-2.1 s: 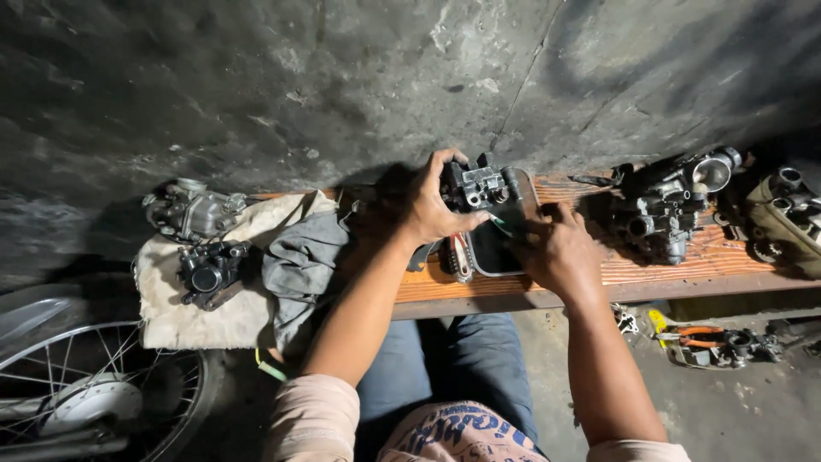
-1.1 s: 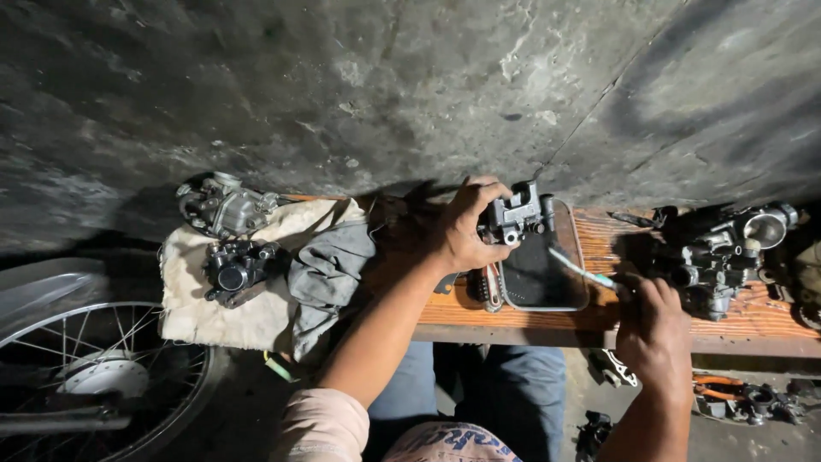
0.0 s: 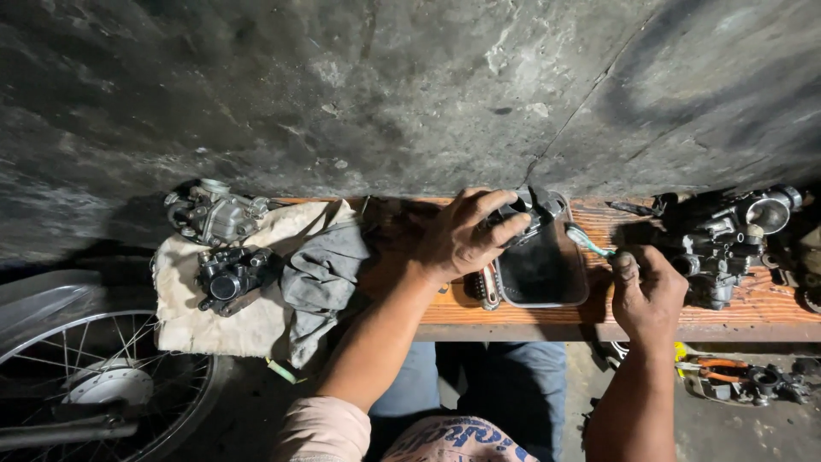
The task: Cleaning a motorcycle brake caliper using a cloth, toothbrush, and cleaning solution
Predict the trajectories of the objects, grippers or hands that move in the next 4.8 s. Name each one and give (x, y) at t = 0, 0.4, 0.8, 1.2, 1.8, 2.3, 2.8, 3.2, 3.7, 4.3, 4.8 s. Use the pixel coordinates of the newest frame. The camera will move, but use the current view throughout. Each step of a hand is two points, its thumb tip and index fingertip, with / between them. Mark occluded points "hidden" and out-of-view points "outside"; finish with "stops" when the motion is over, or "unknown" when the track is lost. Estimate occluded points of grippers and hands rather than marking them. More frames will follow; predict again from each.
black metal brake caliper: (527, 213) (524, 224) stops
green and white toothbrush: (603, 252) (561, 247) (561, 246) (557, 251) (583, 249) (575, 254) (570, 258) (562, 259) (570, 255) (564, 251) (600, 243)
left hand: (499, 221)/(523, 217) (511, 255)/(516, 201) stops
right hand: (624, 257)/(628, 280) (580, 247)/(587, 248) (581, 247)/(584, 251) (580, 254)/(585, 255) (604, 253)/(607, 254) (593, 254)/(593, 260) (585, 256)/(587, 262) (581, 260)/(582, 266) (590, 255)/(592, 259) (586, 251)/(586, 259) (619, 247)/(616, 251)

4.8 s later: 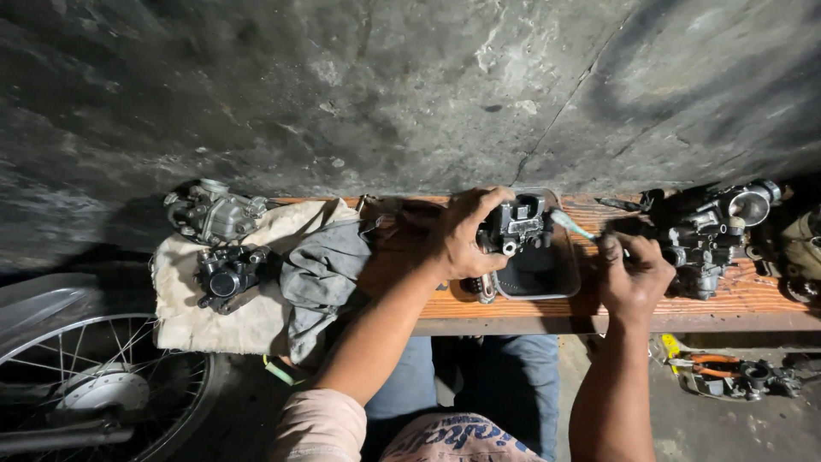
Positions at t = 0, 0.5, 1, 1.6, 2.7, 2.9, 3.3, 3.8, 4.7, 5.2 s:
black metal brake caliper: (514, 222) (513, 220) (514, 218) (512, 219) (496, 198) (493, 195) (491, 200) (509, 218) (516, 221) (518, 221)
green and white toothbrush: (590, 236) (576, 241) (549, 237) (549, 240) (564, 257) (572, 254) (569, 262) (573, 246) (568, 252) (551, 249)
left hand: (508, 252)/(511, 197) (507, 252)/(507, 195) (511, 250)/(507, 193) (511, 252)/(505, 193) (503, 229)/(481, 172) (495, 226)/(471, 168) (494, 220)/(477, 184) (502, 243)/(494, 195) (503, 242)/(504, 200) (509, 242)/(508, 201)
right hand: (608, 239)/(606, 243) (591, 243)/(591, 248) (570, 239)/(574, 245) (566, 242)/(571, 249) (576, 263)/(605, 255) (587, 257)/(628, 244) (582, 262)/(616, 245) (591, 242)/(605, 241) (583, 250)/(595, 252) (563, 250)/(575, 246)

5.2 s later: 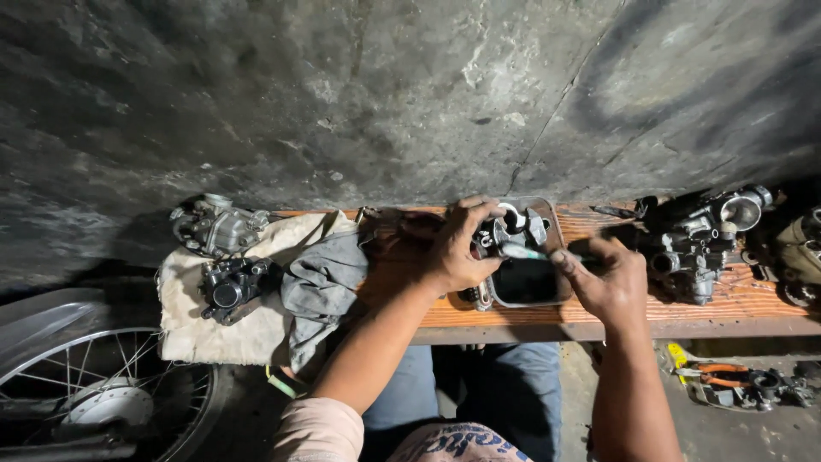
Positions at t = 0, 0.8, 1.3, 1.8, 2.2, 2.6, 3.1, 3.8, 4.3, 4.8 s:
black metal brake caliper: (511, 230) (508, 230) (508, 224) (505, 226) (500, 220) (496, 223) (484, 212) stops
green and white toothbrush: (546, 257) (553, 253) (539, 235) (566, 204) (568, 229) (559, 215) (536, 239) (553, 211) (551, 215) (560, 222)
left hand: (503, 250)/(500, 210) (502, 250)/(497, 211) (499, 250)/(496, 209) (500, 249)/(500, 212) (494, 244)/(493, 209) (488, 243)/(491, 210) (474, 232)/(476, 205) (477, 237)/(487, 209) (479, 236)/(487, 206) (477, 234)/(484, 201)
right hand: (558, 257)/(570, 253) (566, 250)/(580, 244) (540, 237)/(567, 230) (573, 204)/(592, 201) (572, 227)/(592, 223) (564, 211)/(579, 211) (560, 230)/(565, 224) (560, 209)/(581, 210) (565, 211)/(583, 210) (572, 220)/(592, 215)

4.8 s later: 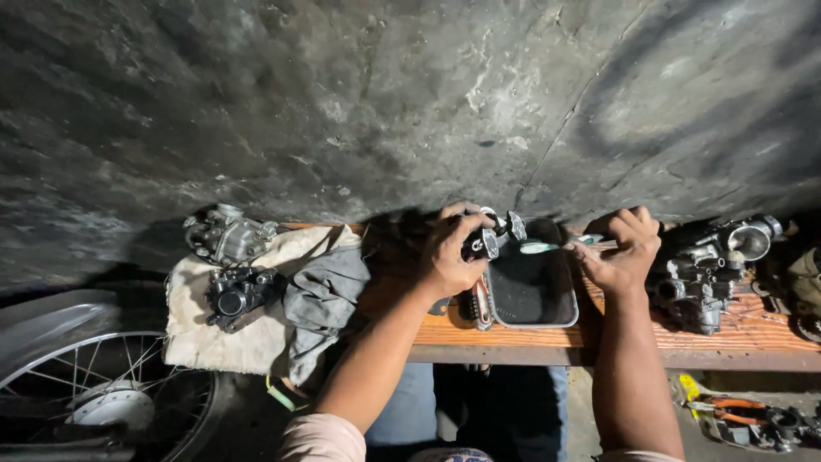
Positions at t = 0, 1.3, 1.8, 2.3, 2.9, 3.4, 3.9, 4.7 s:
green and white toothbrush: (563, 245) (555, 237) (555, 240) (555, 234) (552, 229) (553, 223) (571, 225) (578, 229)
right hand: (575, 244)/(596, 240) (567, 240)/(586, 236) (568, 234)/(588, 237) (566, 233)/(591, 236) (562, 229)/(592, 234) (562, 221)/(597, 225) (578, 226)/(609, 231) (585, 226)/(602, 230)

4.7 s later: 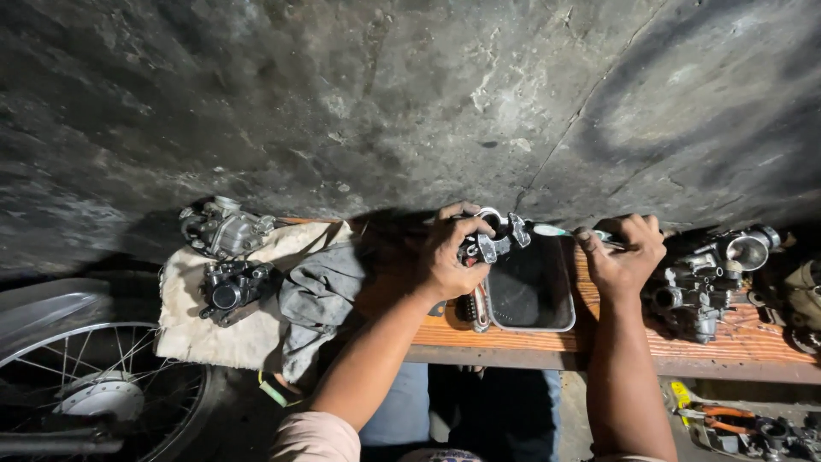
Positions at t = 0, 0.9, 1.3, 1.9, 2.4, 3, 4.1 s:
black metal brake caliper: (495, 236) (486, 226) (485, 217) (489, 220) stops
green and white toothbrush: (576, 234) (589, 234) (536, 254) (546, 247) (554, 239) (544, 250) (560, 240)
left hand: (483, 254)/(486, 232) (482, 250)/(467, 198) (475, 231)/(460, 190) (481, 220)/(465, 191) (475, 214)/(475, 211) (474, 198)/(480, 211) (473, 196)/(484, 211)
right hand: (584, 231)/(600, 236) (591, 230)/(608, 235) (532, 248)/(569, 240) (562, 248)/(582, 241) (570, 240)/(588, 238) (554, 248)/(580, 247) (572, 243)/(590, 235)

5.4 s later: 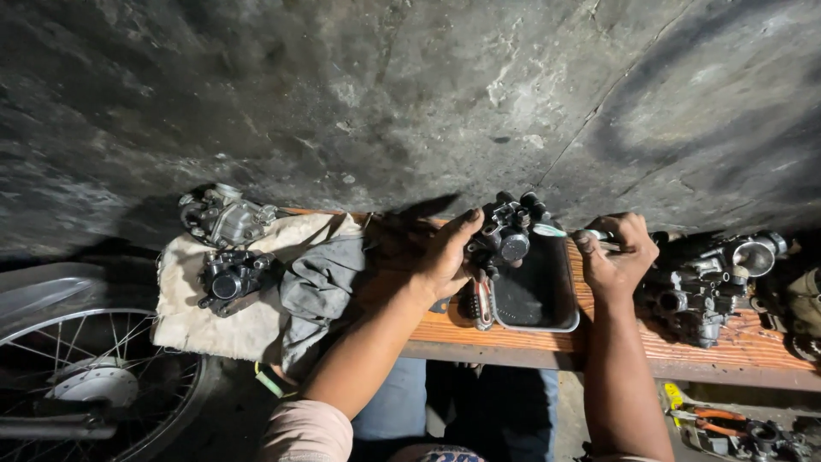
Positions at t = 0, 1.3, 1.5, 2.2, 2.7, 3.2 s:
black metal brake caliper: (505, 228) (501, 221) (500, 214) (511, 215) stops
green and white toothbrush: (575, 234) (557, 253) (546, 260) (547, 256) (549, 252) (564, 245)
left hand: (490, 205)/(504, 221) (488, 211)/(484, 214) (492, 208)/(483, 206) (492, 227)/(493, 213) (494, 227)/(492, 214) (484, 236)/(481, 232)
right hand: (576, 236)/(590, 231) (564, 255)/(584, 248) (551, 253)/(585, 249) (559, 259)/(571, 247) (562, 253)/(579, 248) (575, 243)/(616, 255)

